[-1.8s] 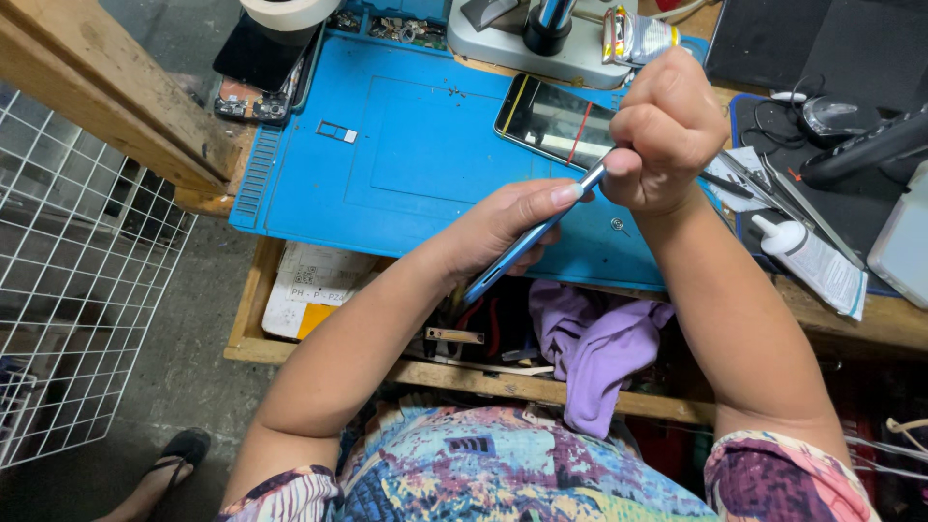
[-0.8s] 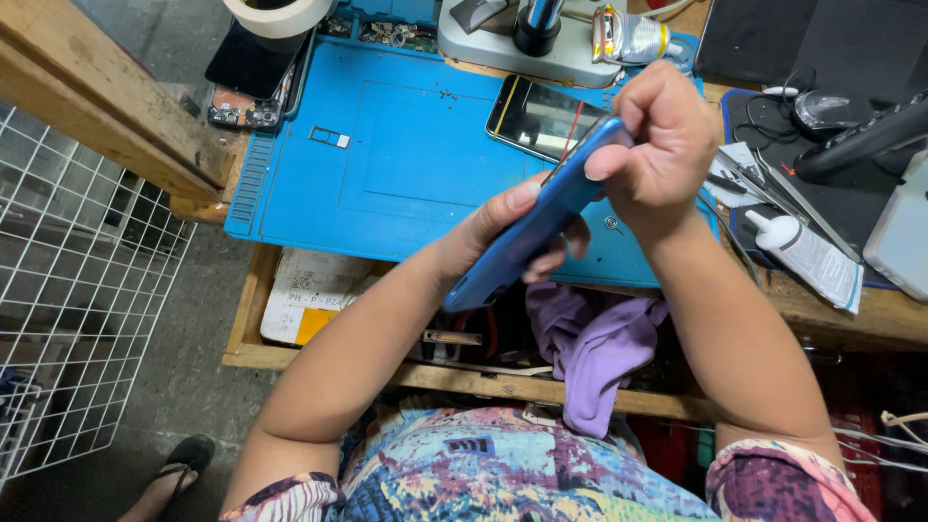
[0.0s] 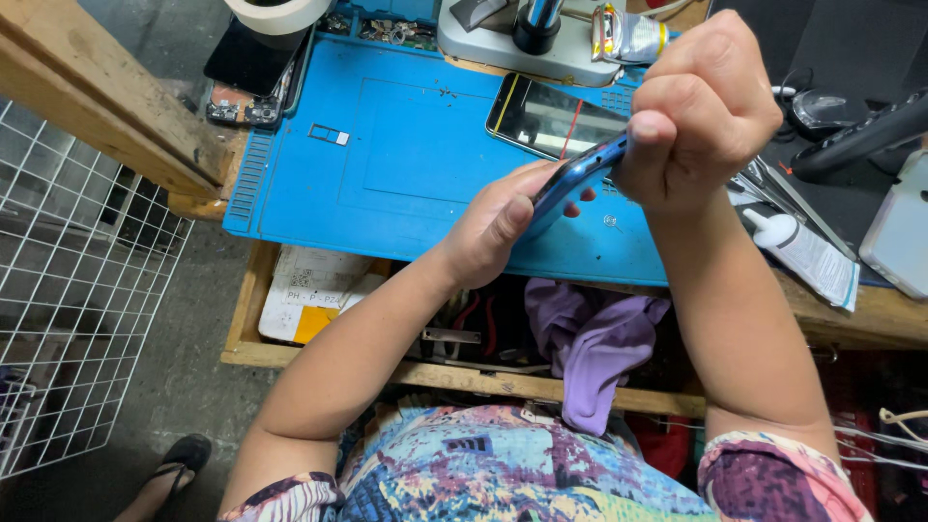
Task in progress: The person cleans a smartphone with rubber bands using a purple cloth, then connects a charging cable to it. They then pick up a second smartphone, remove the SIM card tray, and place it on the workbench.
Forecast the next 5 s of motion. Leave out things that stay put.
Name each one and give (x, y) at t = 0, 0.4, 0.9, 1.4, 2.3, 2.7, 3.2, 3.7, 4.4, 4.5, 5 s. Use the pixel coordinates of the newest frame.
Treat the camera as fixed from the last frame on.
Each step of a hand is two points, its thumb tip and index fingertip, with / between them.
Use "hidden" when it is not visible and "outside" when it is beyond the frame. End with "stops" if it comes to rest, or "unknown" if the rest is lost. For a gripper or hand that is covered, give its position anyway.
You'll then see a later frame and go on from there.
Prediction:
blue smartphone body: (563, 186) (561, 172) (562, 172) (560, 175) (545, 178) (519, 170) (498, 154) (506, 154) (586, 170) (588, 179) (534, 180)
blue phone back cover: (566, 190) (564, 178) (563, 178) (563, 180) (550, 181) (525, 171) (504, 156) (510, 156) (595, 171) (596, 181) (538, 182)
left hand: (515, 204)/(590, 191) (505, 194)/(582, 164) (500, 198)/(578, 146) (503, 197)/(572, 127) (478, 205)/(572, 157) (455, 180)/(560, 139) (451, 165)/(529, 108) (466, 172)/(529, 116) (549, 247)/(573, 130) (555, 247)/(577, 135) (517, 208)/(550, 101)
right hand: (631, 112)/(640, 107) (676, 68)/(645, 97) (599, 173)/(623, 122) (574, 191)/(593, 149) (538, 229)/(552, 199) (564, 202)/(586, 182) (608, 227)/(614, 211) (630, 178)/(631, 164) (562, 250)/(620, 151) (544, 249)/(610, 152) (518, 243)/(549, 139)

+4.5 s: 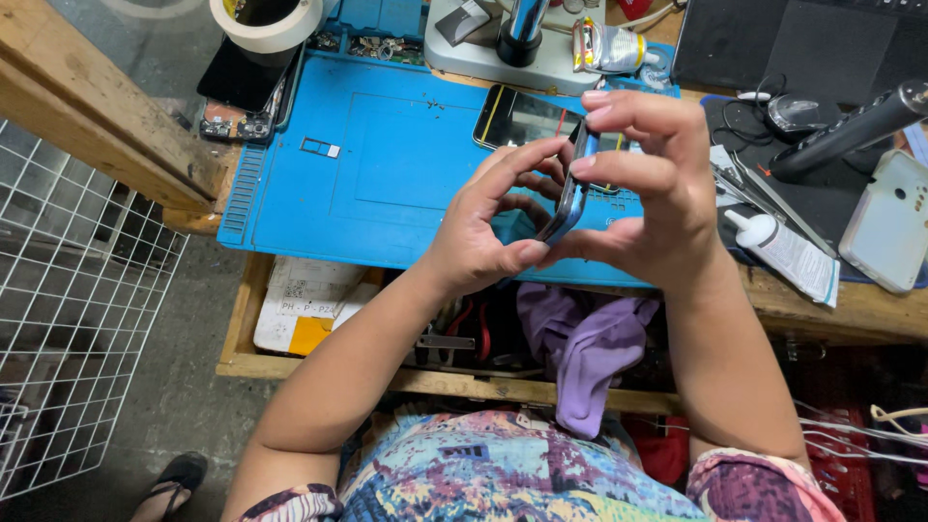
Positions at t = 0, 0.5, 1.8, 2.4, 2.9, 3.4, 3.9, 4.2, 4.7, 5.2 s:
blue smartphone body: (568, 186) (513, 190) (533, 196) (530, 183) (525, 180) (523, 200) (573, 208) (568, 198) (569, 190) (560, 186)
blue phone back cover: (576, 187) (521, 189) (539, 197) (538, 181) (533, 178) (529, 199) (603, 212) (591, 201) (594, 187) (577, 188)
left hand: (538, 251)/(558, 144) (501, 214)/(532, 113) (554, 139)/(548, 114) (548, 113)/(541, 118) (541, 112)/(541, 132) (538, 138)/(542, 154) (538, 271)/(554, 142) (537, 264)/(554, 159) (540, 253)/(562, 166) (525, 234)/(553, 157)
right hand: (529, 253)/(585, 158) (504, 248)/(528, 148) (529, 252)/(590, 150) (474, 293)/(511, 266) (464, 285)/(492, 285) (454, 313)/(476, 306) (660, 102)/(625, 143) (657, 94)/(611, 140) (665, 124)/(616, 134) (516, 182)/(566, 163)

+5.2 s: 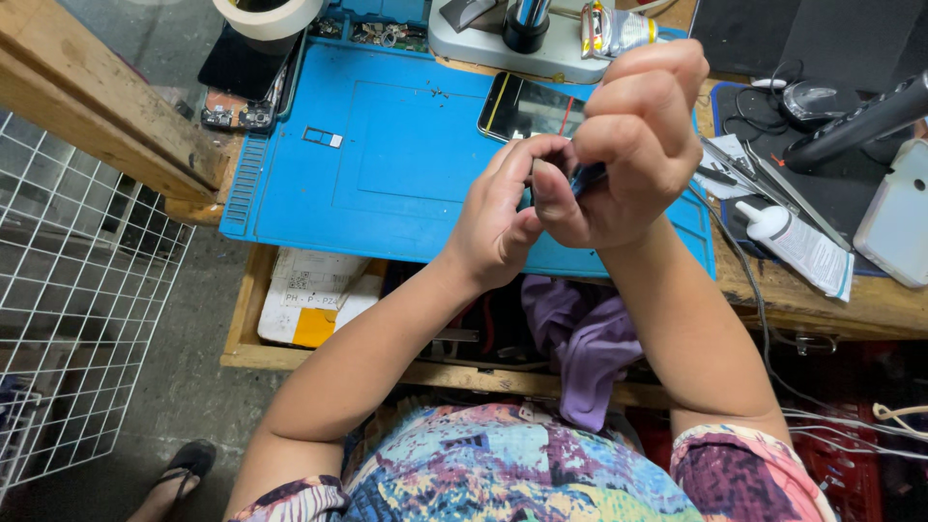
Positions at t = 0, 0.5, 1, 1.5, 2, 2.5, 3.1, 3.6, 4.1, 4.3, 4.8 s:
blue smartphone body: (574, 174) (546, 172) (475, 144) (507, 207) (512, 210) (518, 221) stops
blue phone back cover: (589, 177) (525, 156) (477, 140) (506, 206) (515, 209) (529, 201) (536, 159) (534, 141) (515, 86) (450, 69) (386, 47)
left hand: (534, 225)/(564, 144) (537, 215)/(565, 131) (420, 150)/(490, 95) (462, 242)/(466, 116) (471, 249)/(472, 158) (476, 225)/(469, 172) (433, 158)/(416, 151) (455, 255)/(449, 159) (464, 246)/(446, 165) (466, 244)/(448, 176) (362, 148)/(356, 134)
right hand: (526, 170)/(579, 150) (488, 240)/(551, 185) (479, 251)/(520, 129) (541, 266)/(530, 185) (551, 264)/(532, 198) (590, 238)/(569, 193) (605, 174)/(604, 135) (605, 149)/(606, 112) (590, 102)/(595, 59) (525, 82)/(523, 39) (470, 54)/(463, 14)

